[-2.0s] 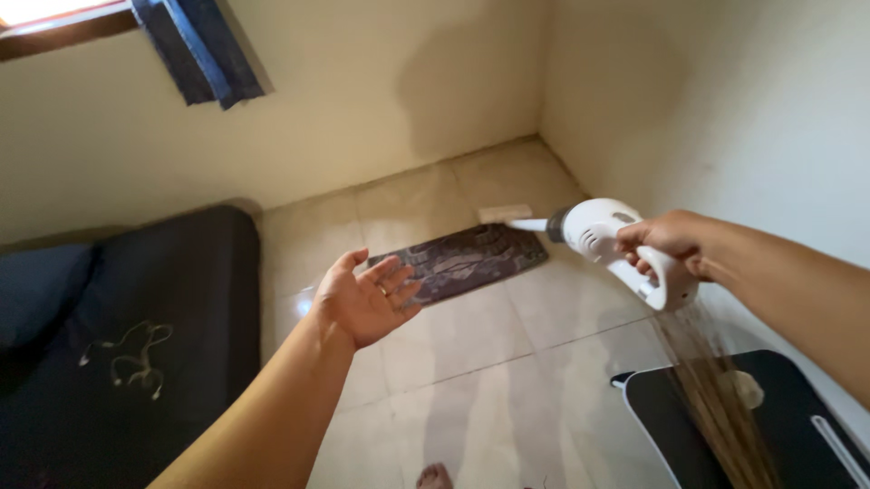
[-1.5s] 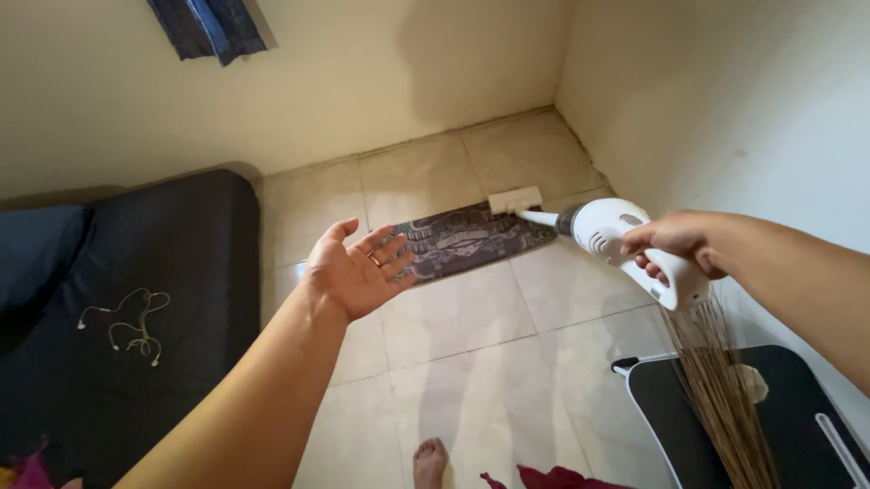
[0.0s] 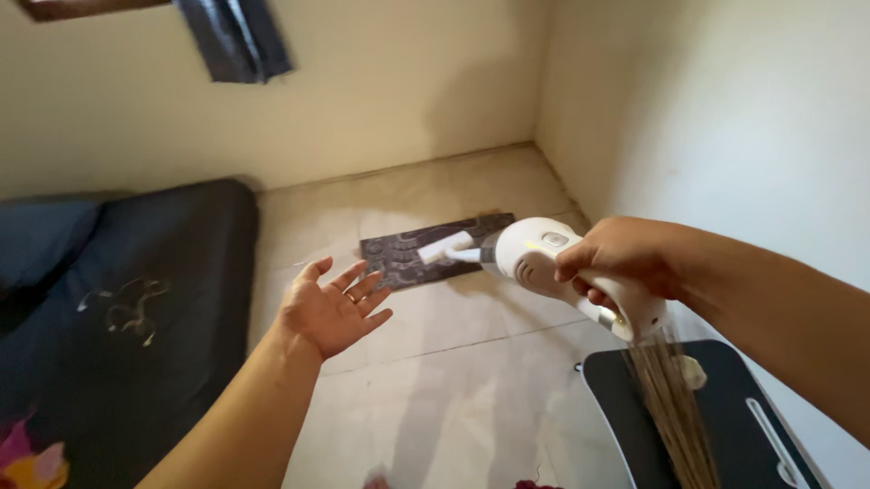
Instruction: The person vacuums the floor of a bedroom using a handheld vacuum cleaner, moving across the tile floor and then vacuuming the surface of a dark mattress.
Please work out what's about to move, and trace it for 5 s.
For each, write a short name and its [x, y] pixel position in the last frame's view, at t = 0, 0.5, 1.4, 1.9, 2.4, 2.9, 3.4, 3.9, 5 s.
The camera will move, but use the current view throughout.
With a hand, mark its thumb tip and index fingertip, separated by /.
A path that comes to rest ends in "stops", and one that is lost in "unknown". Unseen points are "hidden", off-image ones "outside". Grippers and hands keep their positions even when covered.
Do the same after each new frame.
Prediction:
white handheld stick vacuum cleaner: [527, 253] [355, 312] [280, 354] [299, 396] outside hidden hidden hidden hidden
left hand: [329, 263]/[369, 263] [146, 375]/[207, 349] outside outside outside outside unknown
right hand: [562, 272]/[575, 285] [387, 324]/[400, 331] [299, 359]/[313, 361] [332, 372]/[349, 366] outside unknown

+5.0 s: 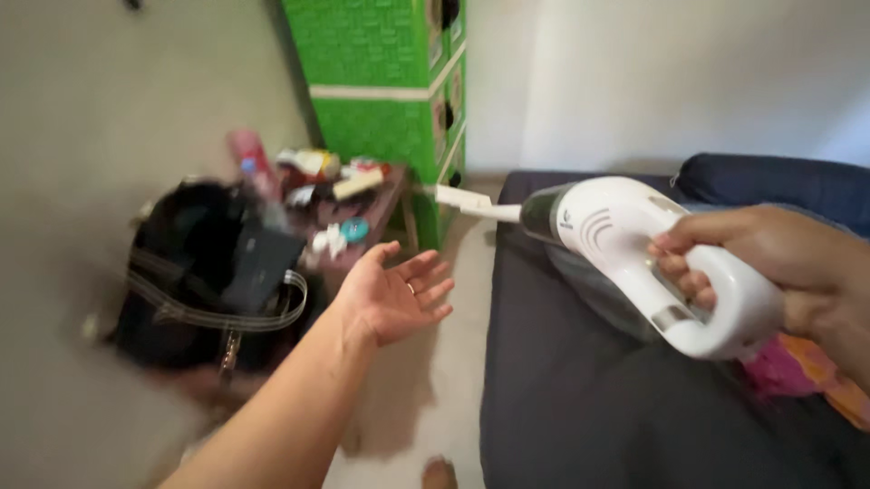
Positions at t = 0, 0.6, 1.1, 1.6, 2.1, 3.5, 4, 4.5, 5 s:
white handheld stick vacuum cleaner: [595, 220] [550, 80] [562, 51] [565, 45] [576, 48] [593, 50] [606, 57] [587, 54] [570, 48]
left hand: [398, 247]/[434, 255] [425, 78]/[448, 86] [475, 38]/[495, 47] [539, 39]/[550, 49] [568, 40]/[574, 50] [559, 30]/[565, 37] [568, 27]/[573, 34] [576, 23]/[582, 34] [587, 21]/[593, 35]
right hand: [666, 240]/[663, 255] [577, 81]/[586, 88] [574, 56]/[586, 67] [561, 54]/[568, 65] [575, 51]/[581, 61] [600, 42]/[603, 52] [619, 36]/[630, 49] [602, 32]/[609, 46] [583, 37]/[591, 40]

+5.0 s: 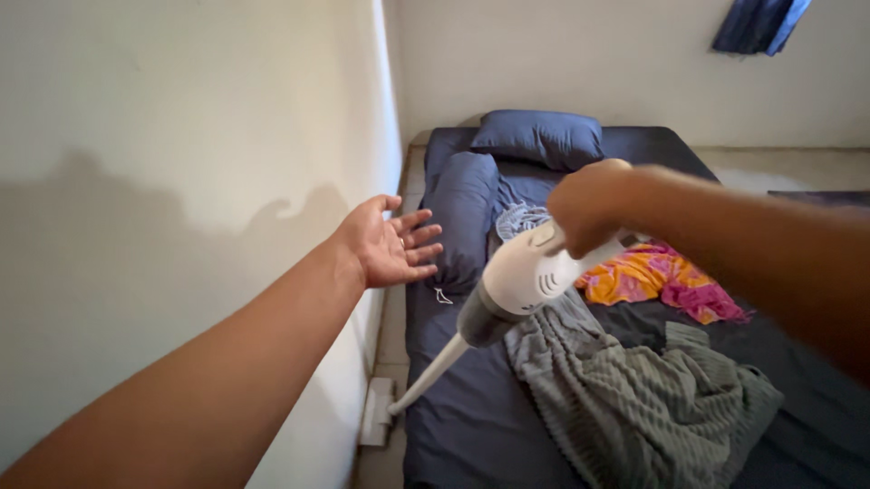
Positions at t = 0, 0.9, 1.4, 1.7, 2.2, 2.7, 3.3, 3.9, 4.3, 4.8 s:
white handheld stick vacuum cleaner: [518, 277] [508, 277] [506, 284] [496, 308] [486, 316] [509, 256] [506, 214] [500, 213] [498, 205] [494, 200]
left hand: [398, 202]/[434, 214] [366, 231]/[402, 237] [364, 225]/[401, 231] [366, 224]/[405, 231] [361, 228]/[399, 233] [341, 233]/[380, 235] [333, 236]/[372, 237] [332, 221]/[371, 224] [333, 228]/[370, 231] [333, 231]/[370, 233]
right hand: [587, 256]/[589, 246] [587, 242]/[577, 236] [593, 246]/[586, 235] [575, 273]/[573, 255] [573, 283]/[565, 269] [585, 213]/[583, 201] [563, 183]/[567, 177] [546, 181]/[550, 173] [551, 172]/[553, 164] [540, 173]/[536, 167]

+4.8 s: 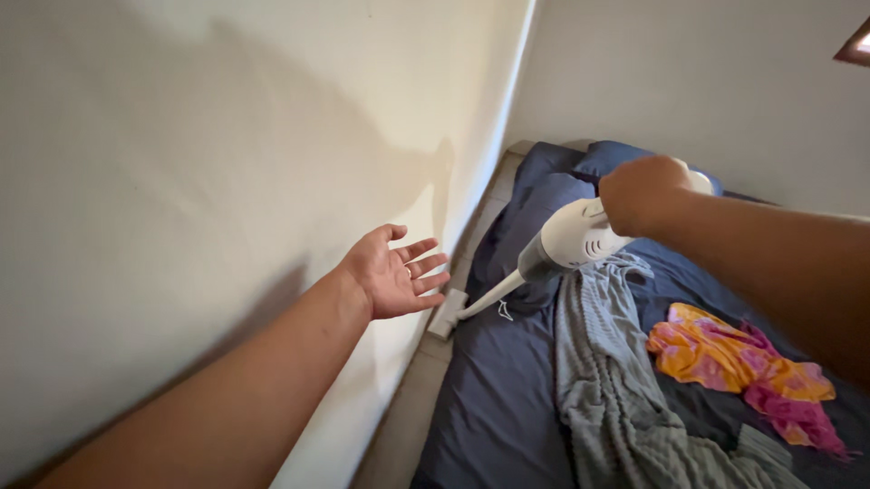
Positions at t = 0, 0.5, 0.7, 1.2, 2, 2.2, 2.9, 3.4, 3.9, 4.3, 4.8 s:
white handheld stick vacuum cleaner: [570, 235] [563, 245] [562, 244] [559, 249] [542, 268] [540, 270] [533, 292] [535, 314] [577, 348] [606, 373] [610, 376]
left hand: [405, 233]/[438, 243] [407, 227]/[440, 237] [408, 224]/[439, 236] [407, 229]/[441, 240] [412, 228]/[446, 239] [420, 225]/[453, 236] [429, 219]/[463, 232] [398, 227]/[435, 238] [385, 237]/[407, 253] [407, 279]/[434, 287] [429, 293]/[454, 301]
right hand: [627, 217]/[624, 210] [619, 227]/[613, 219] [617, 228]/[611, 220] [618, 235]/[614, 230] [602, 249]/[599, 246] [597, 251]/[594, 248] [601, 275]/[595, 268] [615, 297]/[613, 287] [670, 330]/[666, 317] [683, 360]/[678, 338] [683, 349]/[664, 328]

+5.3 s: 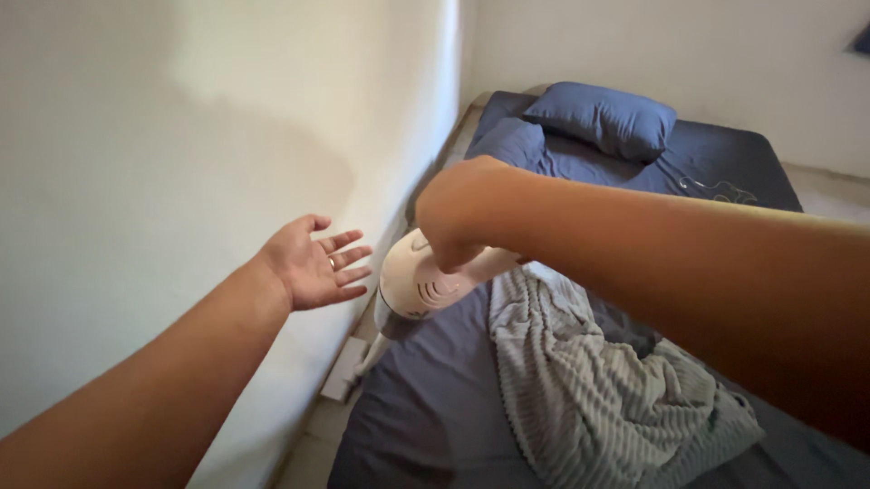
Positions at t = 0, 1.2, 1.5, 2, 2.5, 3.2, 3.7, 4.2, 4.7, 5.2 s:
white handheld stick vacuum cleaner: [412, 278] [478, 301] [507, 306] [526, 306] [634, 324] outside outside outside outside outside
left hand: [329, 223]/[365, 234] [399, 284]/[414, 310] [409, 289]/[409, 326] [452, 290]/[472, 305] [533, 265]/[527, 296] [814, 334]/[778, 336] outside outside outside outside
right hand: [466, 255]/[466, 245] [507, 293]/[530, 307] [547, 296]/[565, 317] [652, 306]/[658, 338] [865, 422]/[819, 414] outside outside outside outside outside

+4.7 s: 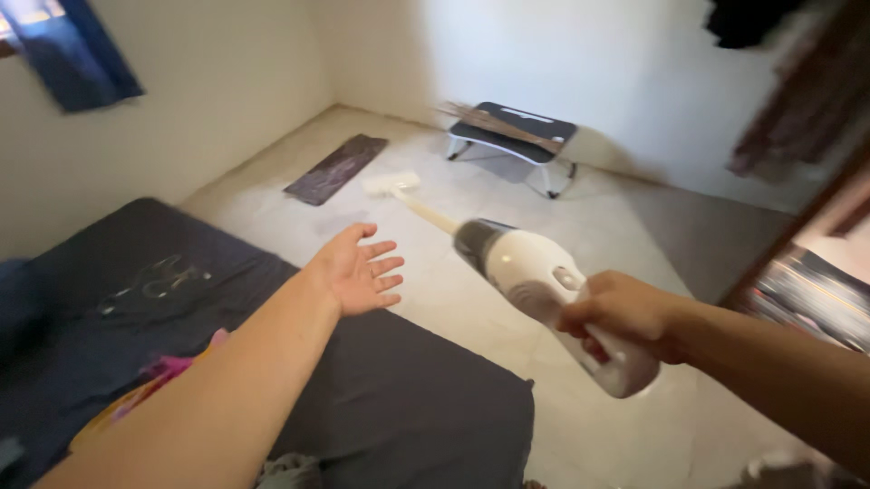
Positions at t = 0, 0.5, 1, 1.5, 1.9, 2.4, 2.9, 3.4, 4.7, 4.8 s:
white handheld stick vacuum cleaner: [522, 264] [523, 252] [510, 250] [511, 249] [513, 244] [504, 238] [497, 239] [473, 236] [408, 213] [401, 203]
left hand: [375, 230]/[397, 247] [346, 234]/[371, 243] [339, 248]/[363, 253] [341, 261]/[365, 265] [346, 259]/[369, 263] [335, 265]/[358, 266] [349, 254]/[373, 254] [438, 242]/[462, 247] [397, 200]/[404, 205] [387, 191]/[393, 200]
right hand: [561, 324]/[576, 338] [556, 271]/[568, 279] [538, 267]/[550, 271] [539, 266]/[550, 269] [538, 256]/[547, 258] [519, 235]/[530, 247] [512, 231]/[514, 249] [479, 220]/[476, 248] [486, 162]/[486, 189] [490, 154]/[490, 178]

